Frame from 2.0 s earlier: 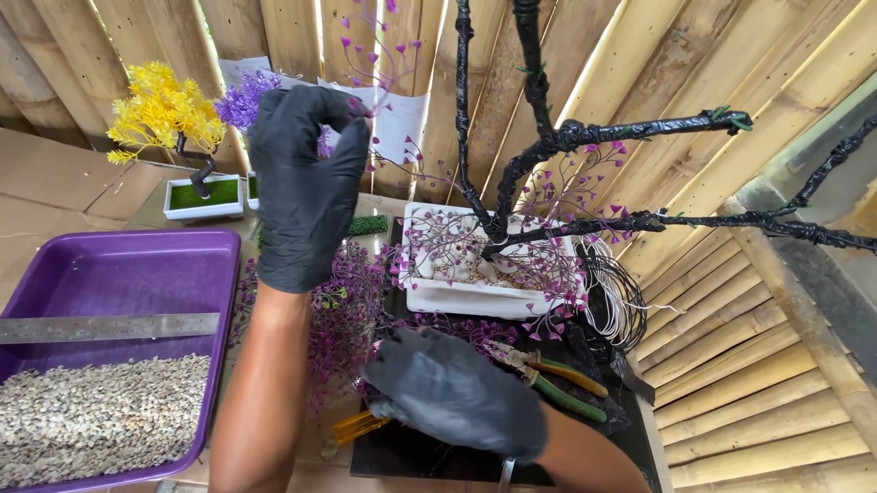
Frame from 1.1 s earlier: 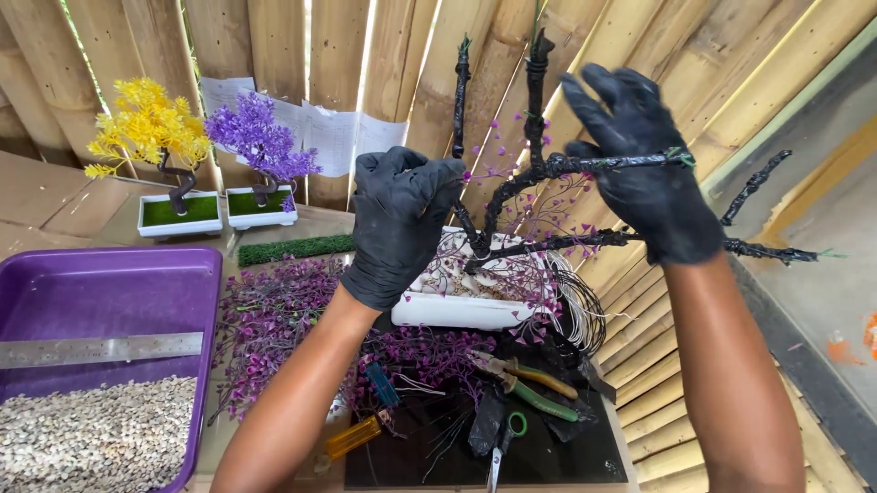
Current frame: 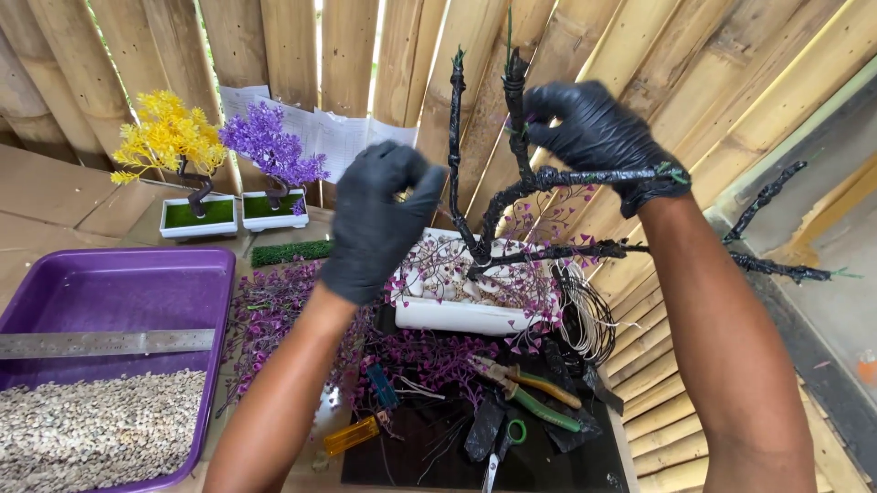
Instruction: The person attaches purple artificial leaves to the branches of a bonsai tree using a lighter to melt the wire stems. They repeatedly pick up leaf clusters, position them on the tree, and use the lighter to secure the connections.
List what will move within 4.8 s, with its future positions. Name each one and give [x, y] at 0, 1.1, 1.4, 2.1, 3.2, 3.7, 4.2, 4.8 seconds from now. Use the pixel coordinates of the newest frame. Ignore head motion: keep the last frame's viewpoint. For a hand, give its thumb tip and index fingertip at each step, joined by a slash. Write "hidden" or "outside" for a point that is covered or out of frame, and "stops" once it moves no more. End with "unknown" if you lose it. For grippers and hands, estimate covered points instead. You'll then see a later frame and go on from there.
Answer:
purple artificial leaf sprig: [502, 137] [484, 171] [480, 158] [470, 146] [463, 155] [482, 149] [490, 139] [491, 149]
left hand: [447, 173]/[433, 183] [461, 207]/[458, 212] [450, 215]/[452, 220] [441, 167]/[440, 153] [455, 176]/[450, 175] [450, 172]/[443, 166] [448, 171]/[448, 146] [462, 172]/[454, 145]
right hand: [524, 133]/[512, 125] [480, 199]/[474, 179] [486, 175]/[483, 165] [470, 148]/[474, 149] [465, 163]/[461, 152] [494, 167]/[484, 128] [587, 120]/[569, 96] [622, 172]/[607, 148]

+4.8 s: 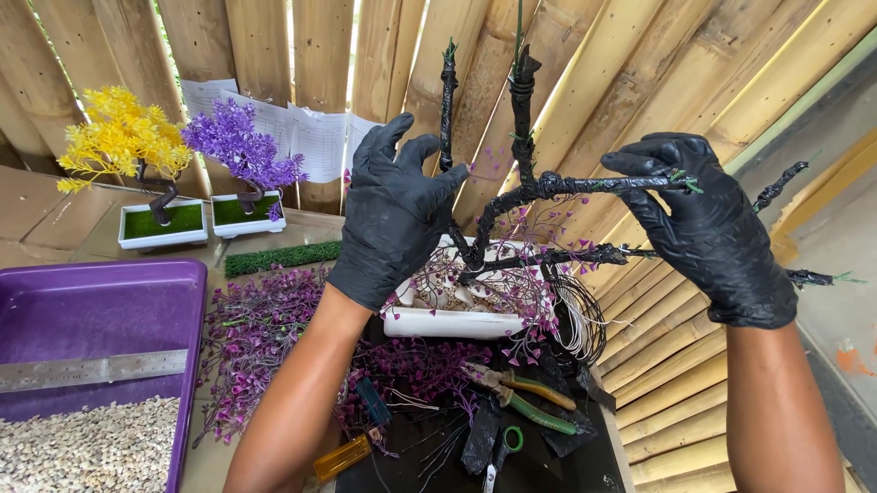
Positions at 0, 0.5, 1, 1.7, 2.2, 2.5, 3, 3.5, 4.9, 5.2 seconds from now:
purple artificial leaf sprig: hidden hidden hidden [340, 383] [342, 383] [344, 388] [342, 402] [342, 403] [343, 450] [338, 435]
left hand: [455, 180]/[446, 152] [440, 190]/[459, 168] [404, 171]/[417, 129] [336, 410]/[337, 368] [344, 437]/[345, 410] [345, 439]/[343, 412] [338, 445]/[337, 414] [339, 447]/[348, 417] [384, 452]/[380, 447] [385, 440]/[375, 437]
right hand: [627, 182]/[611, 157] [655, 265]/[649, 220] [449, 429]/[432, 407] [347, 392]/[342, 367] [368, 355]/[363, 360] [379, 382]/[368, 370] [399, 430]/[392, 418] [423, 403]/[426, 389] [392, 463]/[391, 462] [397, 451]/[393, 451]

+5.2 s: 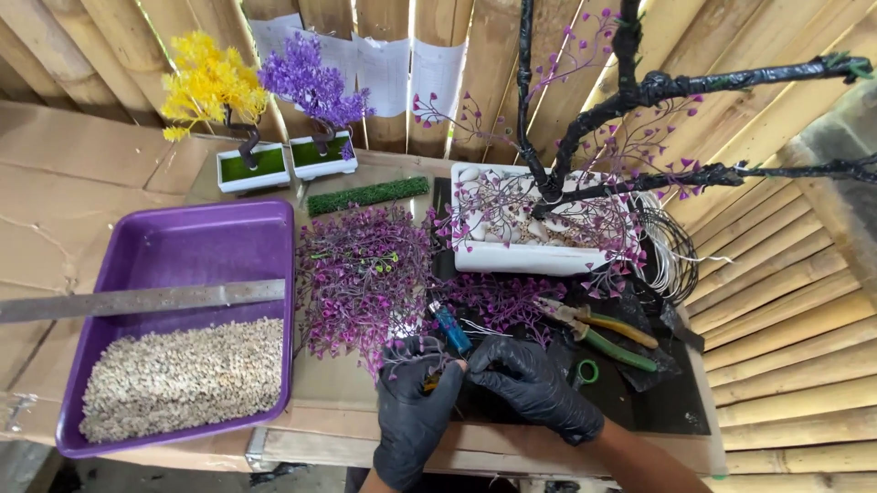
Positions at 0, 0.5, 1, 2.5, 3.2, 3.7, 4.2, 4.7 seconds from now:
purple artificial leaf sprig: [418, 356] [438, 345] [411, 183] [442, 59] [438, 53] [437, 54] [435, 58] [430, 65]
left hand: [460, 364]/[451, 361] [473, 358]/[476, 360] [481, 195]/[489, 224] [504, 66]/[501, 70] [508, 70]/[507, 73] [506, 71]/[504, 68] [513, 76]/[510, 78] [512, 79]/[511, 79]
right hand: [474, 373]/[469, 373] [479, 366]/[490, 362] [486, 358]/[487, 348] [475, 359]/[471, 339] [472, 368]/[466, 358] [473, 370]/[465, 356] [469, 365]/[464, 358] [497, 217]/[500, 204]

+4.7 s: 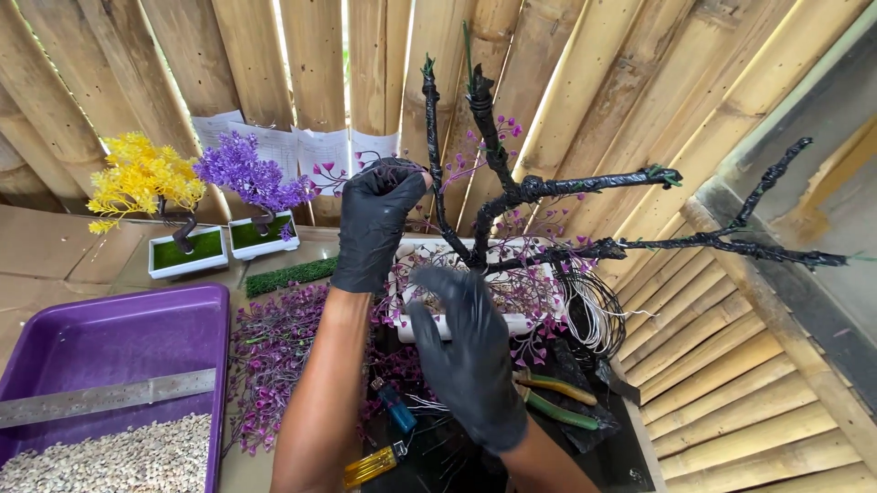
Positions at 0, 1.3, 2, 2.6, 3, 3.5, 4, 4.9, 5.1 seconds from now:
left hand: [428, 179]/[427, 178] [439, 170]/[431, 172] [442, 168]/[432, 173] [435, 165]/[428, 165] [430, 172]/[427, 171] [428, 175]/[423, 173] [425, 175]/[420, 175] stops
right hand: [418, 306]/[420, 294] [412, 221]/[433, 193] [423, 224]/[446, 197] [428, 225]/[434, 196] [418, 216]/[424, 189] [438, 215]/[441, 200] [423, 210]/[436, 200] [429, 216]/[437, 210] [427, 212]/[424, 196]

